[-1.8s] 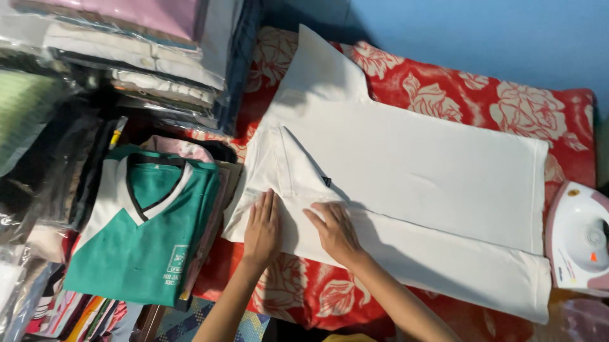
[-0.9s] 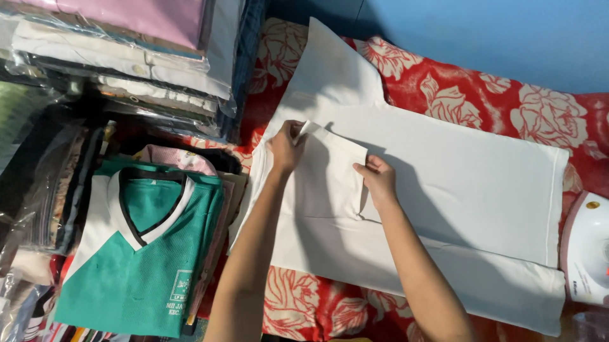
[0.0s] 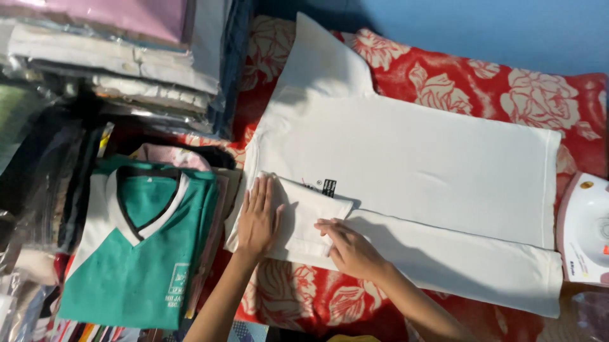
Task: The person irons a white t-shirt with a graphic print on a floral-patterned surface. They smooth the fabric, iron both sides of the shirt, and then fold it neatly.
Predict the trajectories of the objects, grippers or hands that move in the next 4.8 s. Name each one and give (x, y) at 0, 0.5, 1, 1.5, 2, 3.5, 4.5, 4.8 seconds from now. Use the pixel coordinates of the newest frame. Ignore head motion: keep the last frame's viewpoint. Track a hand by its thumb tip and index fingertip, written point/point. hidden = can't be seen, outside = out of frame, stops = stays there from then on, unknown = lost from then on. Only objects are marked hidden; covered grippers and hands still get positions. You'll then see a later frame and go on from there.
white t-shirt: (395, 185) (396, 185) (408, 192) (409, 213) (395, 221) (399, 218) (411, 227) (409, 220)
left hand: (284, 203)/(278, 177) (297, 94)/(273, 82) (297, 72)/(287, 75) (258, 180)/(255, 190) (255, 211)/(250, 213) (261, 128)/(249, 133) (258, 134)/(247, 145) (256, 136)/(246, 145)
right hand: (333, 235)/(324, 231) (495, 160)/(501, 139) (511, 146)/(506, 144) (558, 235)/(525, 202) (543, 259)/(523, 227) (442, 192)/(459, 171) (544, 182)/(554, 201) (545, 166)/(555, 180)

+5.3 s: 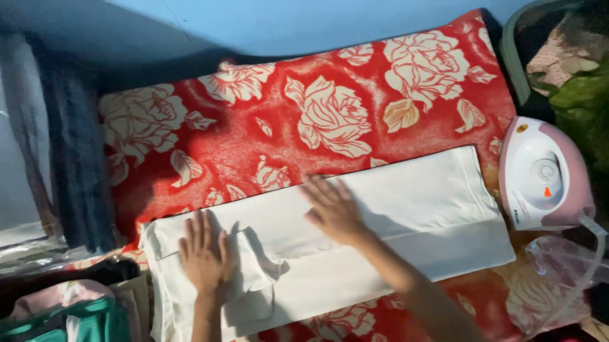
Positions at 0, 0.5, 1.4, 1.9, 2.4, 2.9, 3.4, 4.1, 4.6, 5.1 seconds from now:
white t-shirt: (328, 243) (328, 243) (328, 243) (328, 243) (304, 247) (309, 247) (304, 248) (308, 239) (313, 233) (321, 244)
left hand: (225, 234)/(204, 212) (212, 239)/(189, 215) (260, 249)/(231, 224) (194, 211)/(160, 203) (197, 321)/(184, 300) (189, 268)/(163, 259) (177, 251)/(172, 254) (241, 270)/(227, 258) (286, 236)/(284, 232) (172, 311)/(195, 284)
right hand: (309, 213)/(306, 182) (428, 171)/(441, 146) (346, 217)/(349, 186) (321, 214)/(319, 182) (220, 294)/(181, 296) (222, 237)/(216, 225) (224, 234)/(220, 219) (226, 231)/(222, 215) (214, 230)/(203, 219) (224, 329)/(207, 314)

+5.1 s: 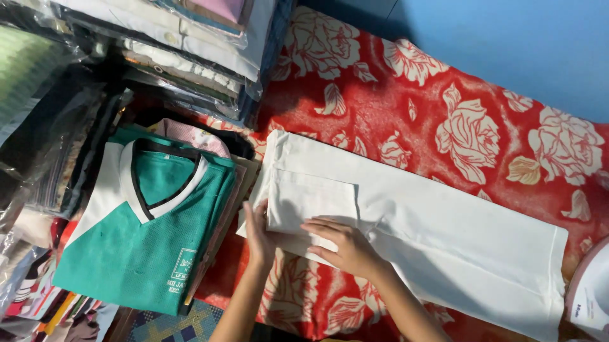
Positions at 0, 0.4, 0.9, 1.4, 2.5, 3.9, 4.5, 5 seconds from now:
pink and white iron: (590, 293) (590, 293) (590, 293) (590, 293) (590, 293) (430, 294) (420, 284) (497, 329)
left hand: (251, 209)/(271, 201) (283, 206)/(262, 191) (341, 188)/(331, 159) (326, 177)/(315, 140) (464, 253)/(459, 209) (323, 237)/(295, 203) (327, 241)/(292, 203) (327, 242)/(293, 204)
right hand: (311, 245)/(304, 225) (429, 234)/(422, 215) (438, 219)/(441, 197) (505, 269)/(534, 247) (500, 238)/(515, 215) (433, 295)/(424, 274) (430, 296)/(419, 270) (517, 334)/(519, 330)

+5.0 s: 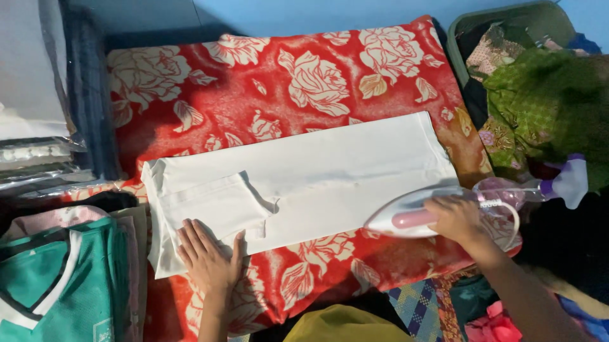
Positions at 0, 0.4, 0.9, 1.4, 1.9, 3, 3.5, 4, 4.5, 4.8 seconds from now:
pink and white iron: (421, 214) (428, 204) (379, 214) (312, 233) (256, 253) (397, 205) (325, 162) (265, 144) (198, 151) (191, 155)
left hand: (241, 236)/(191, 223) (242, 236)/(191, 224) (231, 241)/(183, 228) (193, 252)/(152, 249) (151, 273)/(137, 272) (229, 192)/(202, 181) (212, 198)/(184, 183) (166, 174)/(140, 158) (125, 169)/(123, 165) (149, 189)/(126, 169)
right hand: (433, 207)/(431, 203) (436, 196)/(441, 193) (388, 204)/(389, 199) (301, 246)/(304, 226) (240, 271)/(235, 248) (394, 199)/(404, 182) (311, 164)/(325, 150) (246, 143)/(258, 130) (176, 154)/(193, 138) (167, 156)/(183, 140)

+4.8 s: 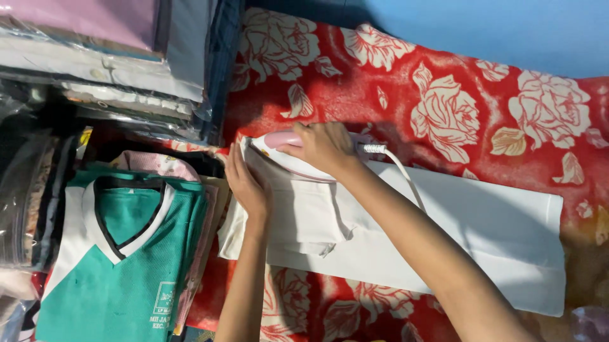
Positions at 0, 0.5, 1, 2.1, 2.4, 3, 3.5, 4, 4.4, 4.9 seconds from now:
pink and white iron: (303, 154) (388, 180) (563, 225) (492, 264) (467, 261) (401, 255) (418, 267) (475, 275) (528, 304) (496, 270)
left hand: (251, 169)/(239, 144) (275, 181)/(265, 161) (287, 184)/(274, 162) (321, 200)/(302, 175) stops
right hand: (283, 149)/(303, 139) (353, 172)/(372, 160) (523, 201)/(542, 200) (435, 243)/(463, 236) (417, 237)/(445, 228) (378, 212)/(390, 198) (393, 216)/(391, 193) (451, 223)/(452, 200) (495, 250)/(501, 227) (445, 219)/(445, 199)

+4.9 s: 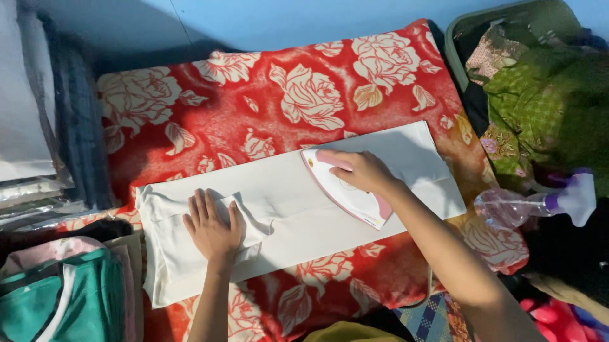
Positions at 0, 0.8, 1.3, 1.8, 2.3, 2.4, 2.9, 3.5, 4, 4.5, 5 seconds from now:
white t-shirt: (297, 209) (297, 209) (297, 209) (297, 209) (297, 209) (297, 209) (303, 207) (305, 200) (224, 217) (227, 215) (222, 217)
pink and white iron: (347, 186) (446, 167) (395, 181) (409, 151) (442, 125) (451, 126) (452, 120) stops
left hand: (235, 203)/(208, 190) (240, 203)/(209, 189) (241, 203)/(209, 189) (242, 204)/(210, 190) (242, 208)/(206, 192) (242, 208)/(206, 191) (249, 206)/(198, 190) (274, 205)/(264, 180) (198, 199)/(225, 176) (126, 235)/(155, 215) (200, 208)/(178, 184)
right hand: (331, 170)/(328, 154) (435, 150)/(436, 130) (398, 183)/(371, 159) (407, 141)/(389, 118) (450, 110)/(444, 86) (459, 110)/(453, 87) (423, 173)/(453, 172) (409, 150)/(411, 126) (189, 231)/(167, 188) (160, 257)/(142, 223) (251, 183)/(250, 154)

